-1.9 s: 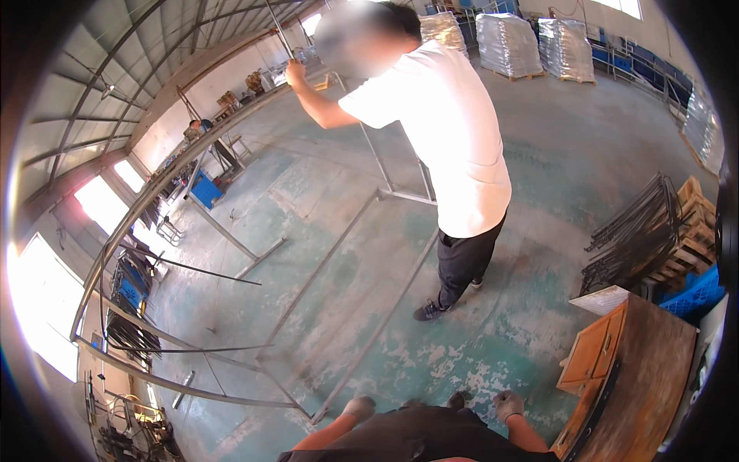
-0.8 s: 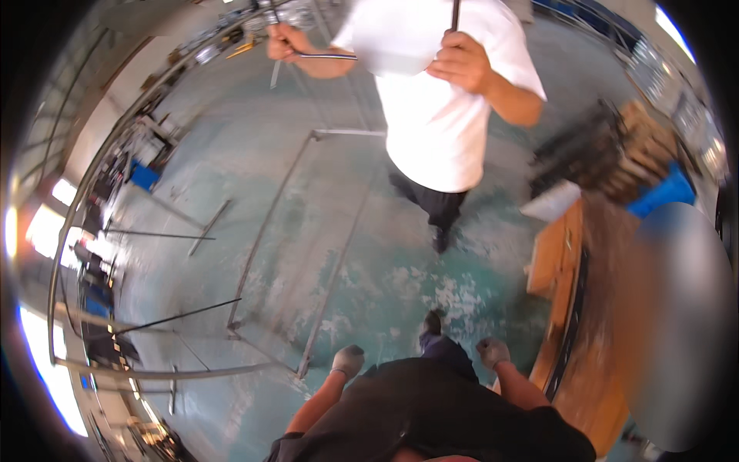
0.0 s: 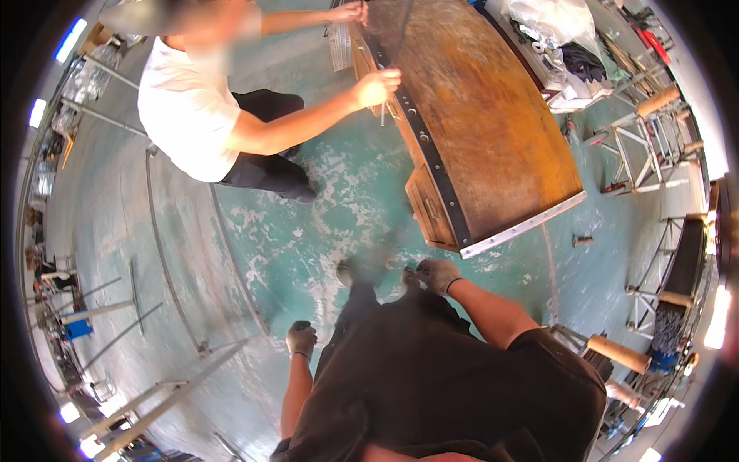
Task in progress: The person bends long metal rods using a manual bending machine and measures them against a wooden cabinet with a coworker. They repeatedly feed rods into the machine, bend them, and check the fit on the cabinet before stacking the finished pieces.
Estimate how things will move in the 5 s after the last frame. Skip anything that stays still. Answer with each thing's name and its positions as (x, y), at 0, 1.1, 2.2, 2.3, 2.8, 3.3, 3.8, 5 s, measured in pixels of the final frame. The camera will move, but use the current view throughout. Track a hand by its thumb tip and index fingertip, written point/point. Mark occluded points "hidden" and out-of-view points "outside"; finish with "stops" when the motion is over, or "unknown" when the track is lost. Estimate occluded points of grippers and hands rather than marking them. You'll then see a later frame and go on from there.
left hand: (312, 328)/(312, 323) (357, 332)/(357, 333) (358, 305)/(347, 304) (358, 304)/(347, 303) (357, 299)/(347, 297) (354, 300)/(347, 297) (359, 302)/(353, 300) (363, 307)/(360, 306)
right hand: (419, 274)/(422, 270) (451, 179)/(463, 165) (465, 179)/(469, 170) (465, 180)/(468, 171) (452, 179)/(453, 170) (458, 179)/(461, 168) (462, 180)/(463, 169) (454, 181)/(463, 169)

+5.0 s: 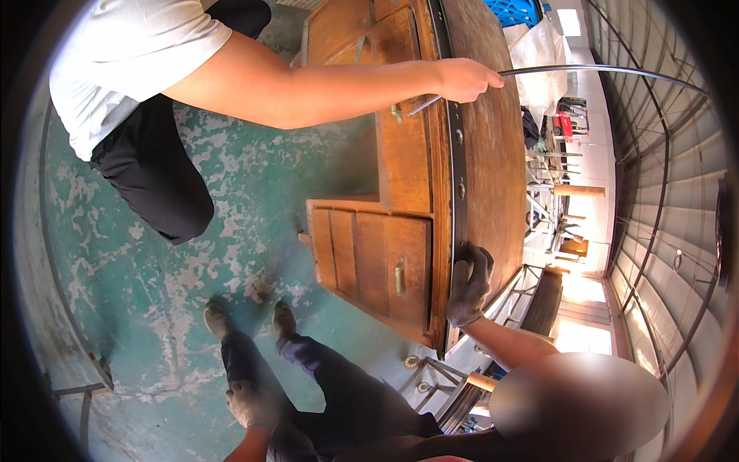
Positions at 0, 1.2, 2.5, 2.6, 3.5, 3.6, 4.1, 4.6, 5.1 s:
left hand: (257, 392)/(251, 388) (257, 393)/(251, 390) (291, 436)/(266, 421) (293, 432)/(267, 418) (296, 421)/(272, 406) (293, 421)/(270, 405) (290, 429)/(273, 420) (298, 432)/(286, 430) (304, 431)/(292, 424)
right hand: (462, 263)/(471, 246) (461, 262)/(470, 245) (466, 268)/(472, 254) (465, 268)/(471, 254) (465, 267)/(474, 252) (465, 267)/(474, 253) (466, 267)/(471, 253) (467, 268)/(475, 255) (575, 447)/(598, 411)

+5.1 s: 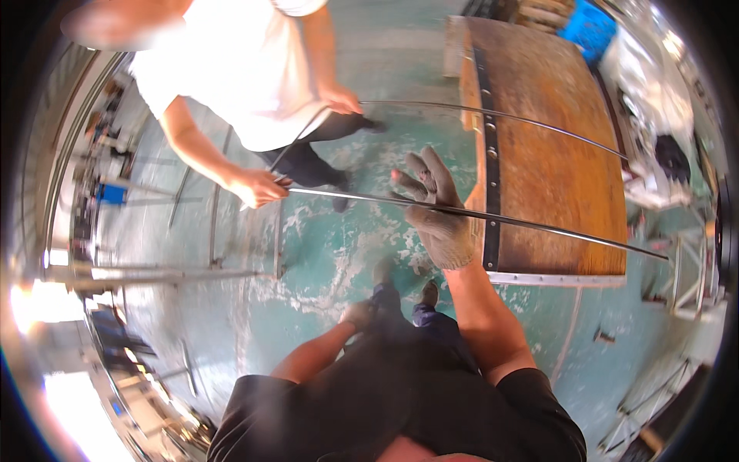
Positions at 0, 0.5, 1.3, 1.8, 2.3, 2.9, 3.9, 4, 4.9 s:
U-shaped bent metal rod: (323, 193) (300, 314) (282, 409) (254, 404) (217, 392) (175, 389) (129, 396) (125, 396) (107, 356)
left hand: (375, 309)/(374, 308) (385, 327)/(383, 321) (324, 372)/(327, 364) (260, 418)/(262, 410) (193, 426)/(188, 420) (169, 408)/(168, 405) (157, 402)/(158, 400) (159, 404)/(160, 402) (153, 406)/(154, 405)
right hand: (416, 201)/(420, 165) (425, 274)/(401, 262) (231, 299)/(214, 309) (185, 344)/(180, 351) (214, 327)/(215, 333) (161, 367)/(167, 369) (121, 385)/(123, 383) (117, 385)/(119, 383) (105, 356)/(106, 353)

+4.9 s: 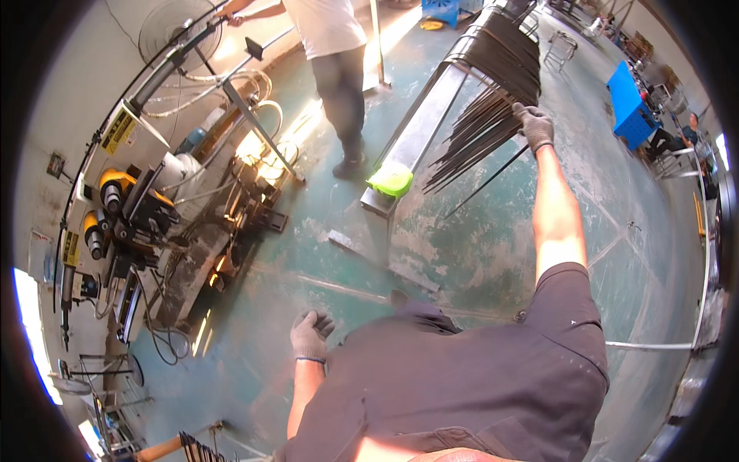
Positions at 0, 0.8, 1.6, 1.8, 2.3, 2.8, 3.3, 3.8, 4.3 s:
green tape measure: (391, 179) (349, 232) outside outside outside outside stops
left hand: (310, 313)/(313, 310) (302, 354)/(306, 350) outside outside outside outside outside outside outside
right hand: (510, 104)/(515, 110) (336, 261)/(330, 207) outside outside outside outside (212, 454)/(212, 453) (205, 447)/(206, 446) (214, 451)/(207, 447)

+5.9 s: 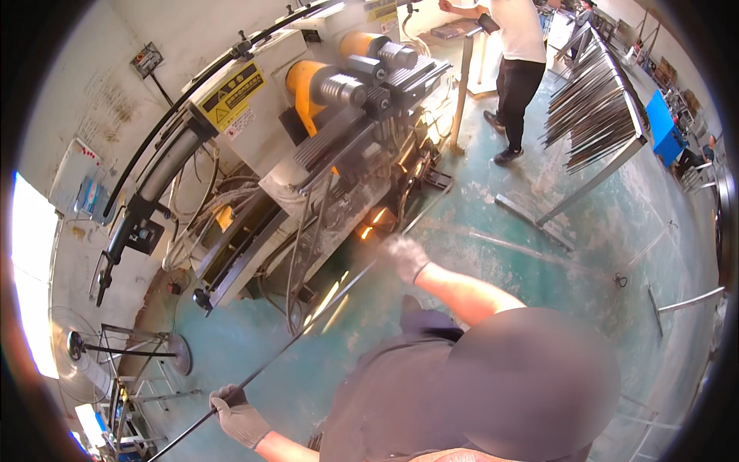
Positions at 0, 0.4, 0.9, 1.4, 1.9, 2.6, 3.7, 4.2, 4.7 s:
long straight metal rod: (294, 338) (299, 304) (309, 295) stops
left hand: (210, 399)/(215, 392) (217, 328)/(222, 321) (247, 299)/(253, 297) (308, 281)/(307, 275) (320, 283)/(318, 276) (321, 280)/(320, 274) stops
right hand: (383, 260)/(385, 253) (382, 269)/(383, 264) (390, 264)/(390, 261) (383, 274)/(384, 270) stops

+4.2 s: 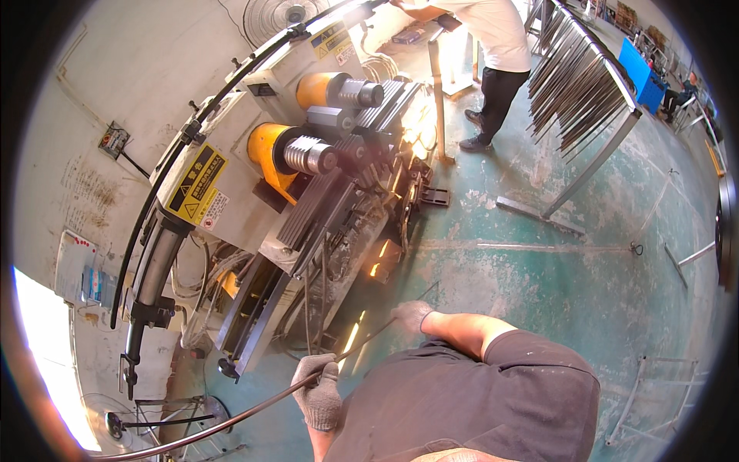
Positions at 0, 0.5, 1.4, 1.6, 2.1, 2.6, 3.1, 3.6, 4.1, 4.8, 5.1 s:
long straight metal rod: (324, 368) (325, 369) (324, 369) (325, 370) (325, 370) (325, 372) (325, 371) (327, 369) (328, 370) (334, 342) (330, 316)
right hand: (397, 321)/(398, 318) (396, 321)/(398, 317) (397, 322)/(398, 318) (397, 322)/(399, 318) (397, 322)/(399, 318) (397, 323)/(399, 319) (397, 321)/(399, 318) (403, 320)/(403, 317) (403, 322)/(404, 317) (402, 299)/(400, 293) (402, 258)/(401, 249)

